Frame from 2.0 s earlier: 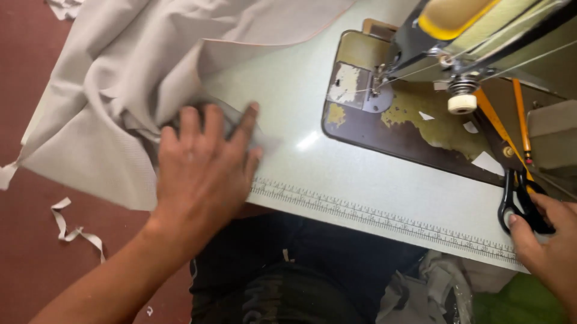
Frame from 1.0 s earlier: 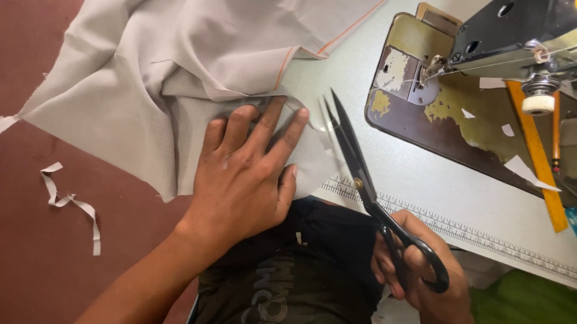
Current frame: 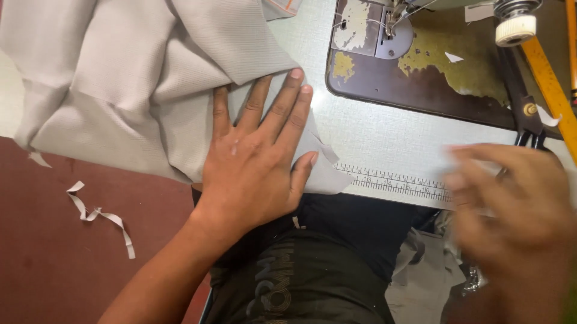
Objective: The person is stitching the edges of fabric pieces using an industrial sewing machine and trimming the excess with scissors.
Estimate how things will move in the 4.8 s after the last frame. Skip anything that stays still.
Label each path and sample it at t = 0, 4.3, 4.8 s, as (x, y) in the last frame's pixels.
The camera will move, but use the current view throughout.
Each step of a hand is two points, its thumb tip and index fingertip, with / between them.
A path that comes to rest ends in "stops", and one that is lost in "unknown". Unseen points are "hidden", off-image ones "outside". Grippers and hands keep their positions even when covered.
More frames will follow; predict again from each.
light grey fabric panel: hidden (425, 268) (479, 280)
right hand: (452, 170)/(449, 154) (439, 255)/(433, 250) (516, 301)/(519, 299)

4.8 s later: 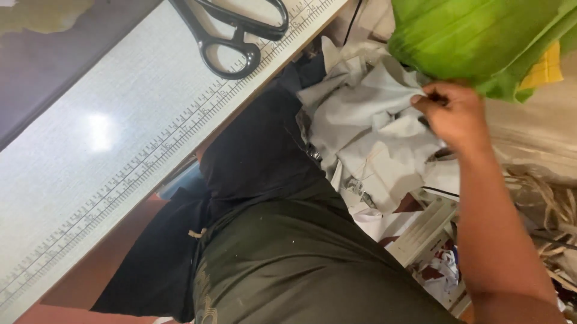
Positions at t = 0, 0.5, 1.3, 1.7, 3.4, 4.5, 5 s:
light grey fabric panel: (379, 112) (464, 66) (83, 281) outside outside outside outside
right hand: (414, 100)/(417, 94) (527, 77)/(534, 67) outside/(45, 175) outside outside (34, 282)/(57, 272) (23, 281)/outside

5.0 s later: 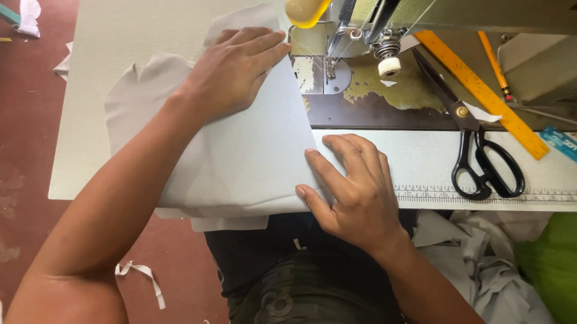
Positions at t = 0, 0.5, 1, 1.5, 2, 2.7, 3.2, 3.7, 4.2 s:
light grey fabric panel: (230, 135) (229, 146) (227, 144) (248, 178) (264, 168) (271, 157) (269, 151) (265, 146) (261, 148)
left hand: (269, 66)/(291, 46) (256, 38)/(266, 47) (245, 32)/(250, 49) (297, 143)/(314, 130) (314, 133)/(324, 116) (319, 125)/(322, 109) (319, 122)/(329, 90) (317, 117)/(331, 83) (318, 117)/(331, 86)
right hand: (299, 184)/(311, 154) (296, 187)/(315, 148) (302, 194)/(305, 151) (328, 226)/(334, 210) (326, 155)/(330, 121) (331, 149)/(335, 116) (332, 139)/(334, 106) (333, 132)/(334, 100) (332, 135)/(332, 101)

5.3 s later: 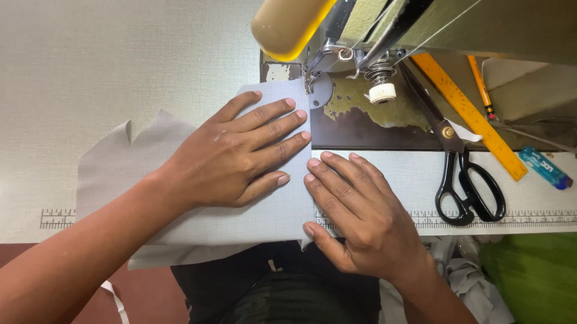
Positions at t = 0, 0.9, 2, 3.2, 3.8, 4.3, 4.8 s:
light grey fabric panel: (203, 184) (223, 190) (214, 176) (199, 174) (207, 180) (208, 175) (207, 173)
left hand: (291, 175)/(306, 137) (292, 144)/(303, 107) (292, 112)/(288, 85) (276, 246)/(295, 237) (285, 116)/(275, 108) (283, 102)/(301, 73) (274, 86)/(268, 85)
right hand: (304, 222)/(307, 181) (311, 226)/(314, 180) (309, 229)/(310, 184) (308, 263)/(317, 238) (297, 276)/(308, 242) (290, 241)/(301, 225) (301, 210)/(309, 188)

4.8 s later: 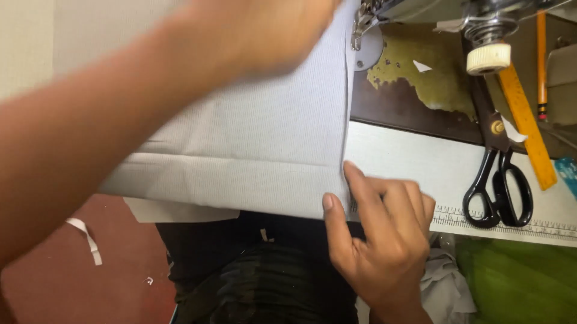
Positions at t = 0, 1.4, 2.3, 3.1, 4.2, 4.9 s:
light grey fabric panel: (225, 131) (238, 116) (212, 88) (236, 82) (218, 48) (235, 53)
left hand: (323, 34)/(316, 30) (339, 55)/(367, 1) (328, 121)/(309, 137) (318, 124)/(333, 113) (332, 111)/(315, 131) (332, 171)/(336, 175)
right hand: (332, 192)/(347, 168) (331, 258)/(341, 211) (343, 198)/(355, 173) (332, 247)/(345, 210) (345, 199)/(352, 176) (335, 240)/(346, 205)

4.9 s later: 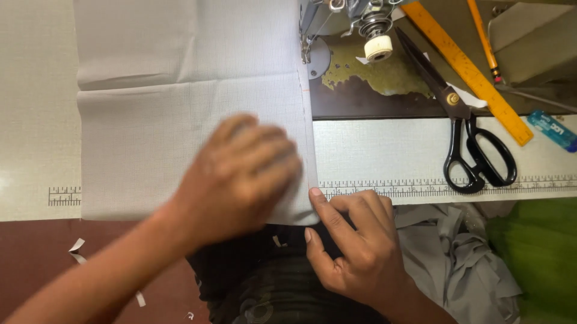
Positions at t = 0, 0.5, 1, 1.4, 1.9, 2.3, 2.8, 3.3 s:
light grey fabric panel: (194, 90) (203, 112) (195, 101) (184, 104) (195, 79) (196, 94) (205, 94) (187, 103)
left hand: (295, 166)/(298, 168) (287, 65)/(303, 28) (276, 35)/(286, 10) (285, 191)/(286, 190) (288, 142)/(288, 148) (283, 65)/(304, 17) (289, 26)/outside (288, 180)/(299, 176)
right hand: (311, 225)/(312, 193) (304, 224)/(308, 191) (298, 180)/(298, 148) (313, 210)/(309, 191) (310, 230)/(311, 197) (300, 224)/(305, 193) (303, 184)/(302, 151) (306, 241)/(309, 202)

